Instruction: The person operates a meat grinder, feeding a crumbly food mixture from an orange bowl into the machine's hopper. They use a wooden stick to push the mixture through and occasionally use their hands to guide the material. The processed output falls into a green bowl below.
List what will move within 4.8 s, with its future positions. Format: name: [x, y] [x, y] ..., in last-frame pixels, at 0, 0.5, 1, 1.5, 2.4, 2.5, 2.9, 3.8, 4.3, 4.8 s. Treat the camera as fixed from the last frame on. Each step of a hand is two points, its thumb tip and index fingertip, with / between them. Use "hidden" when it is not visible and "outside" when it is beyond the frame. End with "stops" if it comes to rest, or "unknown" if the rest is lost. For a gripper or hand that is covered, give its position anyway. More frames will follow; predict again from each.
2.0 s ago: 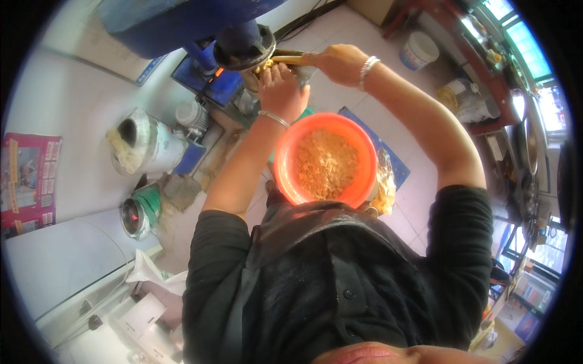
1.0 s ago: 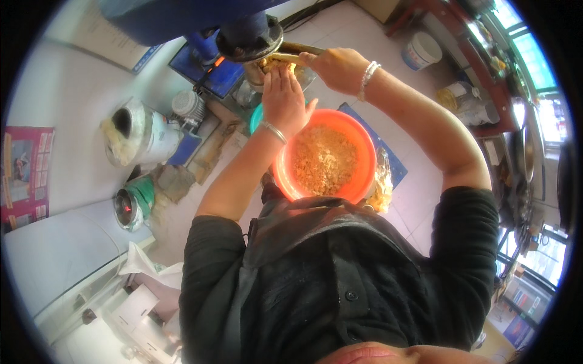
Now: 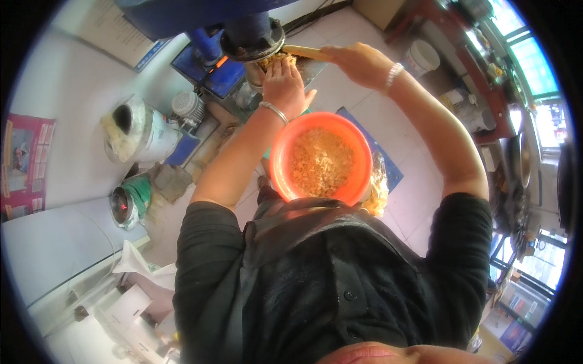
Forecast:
wooden stick: [306, 53] [305, 67] [302, 64] [304, 62] [300, 68] [300, 67] [298, 63] [295, 61] [298, 66] [300, 64]
left hand: [311, 90]/[290, 60] [308, 94]/[290, 66] [306, 93]/[289, 65] [307, 94]/[291, 68] [306, 94]/[288, 69] [305, 94]/[288, 69] [304, 93]/[292, 68] [306, 91]/[291, 66] [313, 108]/[292, 78] [311, 104]/[290, 77]
right hand: [337, 60]/[321, 51] [339, 82]/[322, 66] [333, 77]/[317, 61] [319, 67]/[314, 60] [333, 83]/[317, 68] [331, 82]/[316, 66] [324, 74]/[313, 64] [319, 68]/[307, 57] [326, 78]/[315, 63] [324, 71]/[312, 61]

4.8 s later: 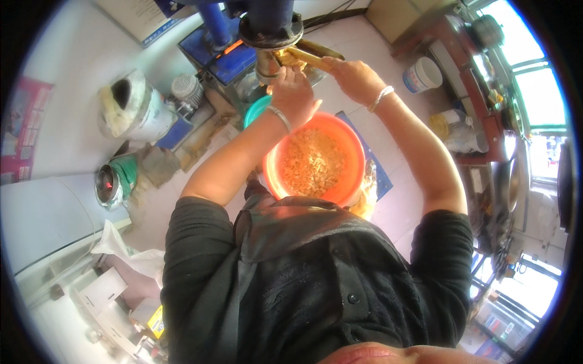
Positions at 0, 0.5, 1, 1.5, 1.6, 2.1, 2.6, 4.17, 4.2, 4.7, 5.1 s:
wooden stick: [312, 60] [308, 57] [330, 75] [314, 69] [313, 68] [311, 63] [320, 60] [308, 63] [307, 64] [306, 62] [320, 61]
left hand: [317, 101]/[300, 72] [317, 99]/[301, 75] [316, 83]/[300, 58] [313, 88]/[293, 64] [313, 88]/[294, 63] [312, 89]/[296, 59] [314, 91]/[293, 59] [302, 84]/[280, 51] stops
right hand: [336, 70]/[325, 59] [331, 71]/[319, 60] [356, 90]/[345, 74] [342, 93]/[328, 71] [341, 92]/[328, 70] [338, 85]/[325, 66] [340, 73]/[332, 63] [336, 86]/[323, 67] [335, 86]/[323, 68] [329, 84]/[321, 70] [336, 77]/[323, 67]

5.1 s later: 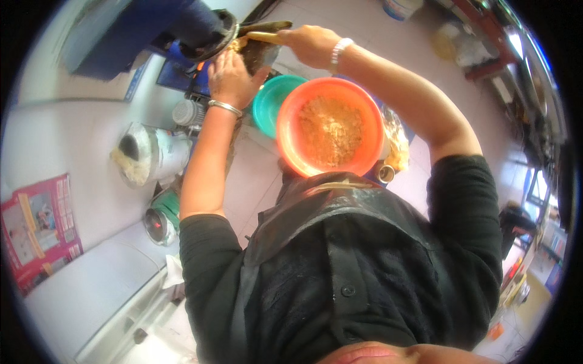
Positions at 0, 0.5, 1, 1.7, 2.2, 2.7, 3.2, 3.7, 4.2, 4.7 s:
wooden stick: [267, 37] [251, 42] [254, 47] [256, 45] [257, 42] [261, 45] [361, 99] [367, 132] stops
left hand: [266, 68]/[235, 48] [262, 68]/[239, 50] [263, 72]/[236, 53] [261, 72]/[236, 55] [238, 71]/[227, 59] [240, 108]/[245, 111] [301, 121]/[299, 116] [305, 128]/[300, 128] [308, 133]/[300, 130] [331, 168]/[315, 158]
right hand: [290, 44]/[275, 41] [273, 54]/[263, 46] [285, 57]/[266, 47] [287, 52]/[266, 43] [289, 48]/[266, 42] [289, 54]/[278, 46] [375, 122]/[378, 116] [370, 152]/[369, 146] stops

